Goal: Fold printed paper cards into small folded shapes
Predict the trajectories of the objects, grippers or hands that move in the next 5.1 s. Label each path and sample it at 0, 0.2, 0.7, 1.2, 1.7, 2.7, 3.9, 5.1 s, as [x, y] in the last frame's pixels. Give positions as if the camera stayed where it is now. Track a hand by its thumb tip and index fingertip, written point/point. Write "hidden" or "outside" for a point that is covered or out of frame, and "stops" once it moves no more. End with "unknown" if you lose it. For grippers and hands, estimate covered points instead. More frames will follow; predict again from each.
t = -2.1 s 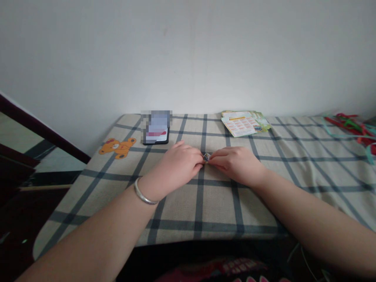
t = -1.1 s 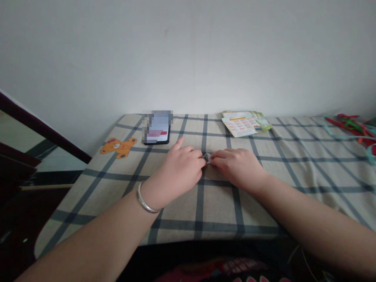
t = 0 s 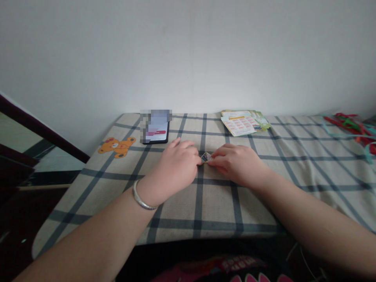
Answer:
left hand: [196, 164]/[201, 166] [194, 163]/[199, 167] [194, 163]/[196, 166] [193, 163]/[196, 167] [193, 164]/[196, 166] [199, 161]/[198, 158] [201, 155]/[203, 155] [204, 152]/[206, 153]
right hand: [216, 164]/[212, 165] [218, 164]/[215, 166] [220, 163]/[216, 166] [220, 163]/[217, 165] [223, 161]/[222, 165] [214, 159]/[218, 163] [211, 161]/[208, 162] [212, 159]/[211, 159]

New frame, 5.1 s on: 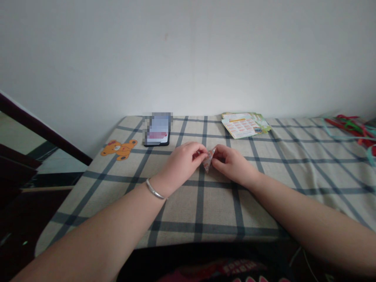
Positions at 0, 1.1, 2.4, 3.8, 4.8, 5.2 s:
left hand: [205, 154]/[207, 156] [208, 161]/[213, 153] [206, 161]/[211, 155] [208, 166]/[211, 167] [207, 165]/[206, 159] [207, 163]/[207, 160]
right hand: [213, 161]/[212, 161] [215, 159]/[215, 157] [215, 157]/[212, 158] [216, 160]/[213, 159] [211, 169]/[216, 166] [211, 168]/[216, 168]

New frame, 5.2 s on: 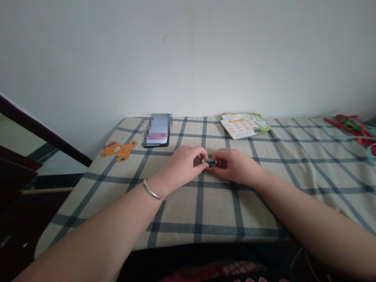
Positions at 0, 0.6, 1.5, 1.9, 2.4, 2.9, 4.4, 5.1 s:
small folded printed paper: [210, 163] [211, 160] [212, 157] [209, 156] [206, 157] [207, 155] [209, 162] [209, 163]
left hand: [206, 164]/[206, 161] [206, 160]/[206, 158] [208, 161]/[206, 161] [206, 159]/[200, 163] [205, 161]/[199, 166] [206, 161]/[199, 166] [204, 159]/[206, 161] [205, 158]/[206, 161]
right hand: [211, 169]/[215, 168] [211, 164]/[216, 166] [210, 165]/[213, 168] [212, 160]/[214, 162] [210, 160]/[213, 163] [212, 156]/[215, 160] [211, 162]/[212, 163] [211, 163]/[211, 163]

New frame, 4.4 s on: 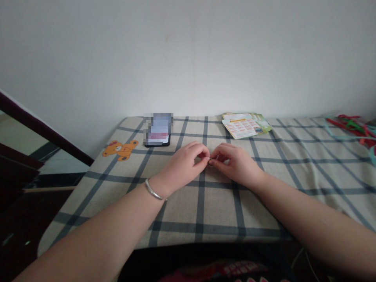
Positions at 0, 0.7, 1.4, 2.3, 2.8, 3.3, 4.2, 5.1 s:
small folded printed paper: [210, 162] [210, 162] [209, 162] [211, 153] [210, 153] [209, 154] [207, 159] [208, 161]
left hand: [205, 159]/[207, 160] [206, 158]/[207, 161] [199, 159]/[200, 161] [202, 154]/[204, 149] [202, 153]/[203, 149] [207, 158]/[208, 154] [201, 155]/[204, 156] [201, 158]/[204, 160]
right hand: [212, 162]/[213, 163] [212, 163]/[212, 163] [213, 159]/[216, 159] [217, 153]/[218, 150] [219, 154]/[215, 151] [212, 159]/[210, 156] [211, 160]/[210, 158] [211, 163]/[212, 163]

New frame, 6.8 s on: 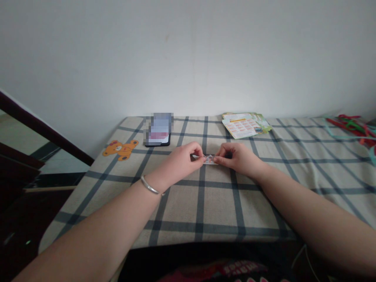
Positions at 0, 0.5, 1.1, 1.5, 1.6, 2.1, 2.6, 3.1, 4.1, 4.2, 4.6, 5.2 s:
small folded printed paper: [209, 160] [209, 158] [208, 161] [209, 160] [209, 159] [209, 157] [206, 155] [206, 153] [209, 158] [209, 158] [210, 158] [207, 155]
left hand: [203, 158]/[201, 159] [208, 159]/[206, 155] [208, 162]/[207, 161] [207, 161]/[205, 160] [207, 160]/[205, 160] [208, 160]/[206, 162] [204, 158]/[202, 161] [204, 156]/[206, 155] [206, 156]/[208, 158] [207, 156]/[208, 158] [207, 159]/[205, 162] [198, 154]/[207, 153]

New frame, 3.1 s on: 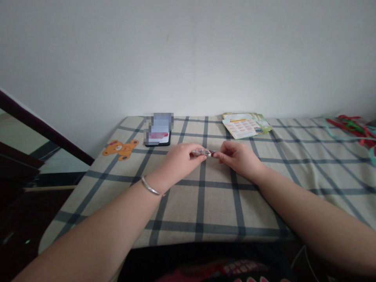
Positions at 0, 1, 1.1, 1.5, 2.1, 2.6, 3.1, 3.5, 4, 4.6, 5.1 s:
small folded printed paper: [206, 153] [210, 158] [210, 158] [210, 158] [207, 155] [209, 157] [207, 152] [210, 149] [206, 146] [193, 118] [194, 116]
left hand: [205, 156]/[207, 155] [207, 156]/[209, 158] [207, 156]/[208, 158] [207, 159]/[205, 162] [198, 154]/[208, 153] [204, 158]/[201, 162] [196, 151]/[203, 152] [197, 151]/[204, 149] [195, 152]/[196, 132] [197, 157]/[201, 152] [197, 158]/[201, 152]
right hand: [214, 155]/[221, 161] [212, 159]/[215, 161] [212, 159]/[215, 161] [211, 160]/[215, 163] [213, 157]/[215, 157] [212, 160]/[214, 159] [220, 152]/[215, 150] [222, 153]/[218, 148] [221, 152]/[220, 153] [203, 122]/[202, 123] [211, 123]/[208, 116]

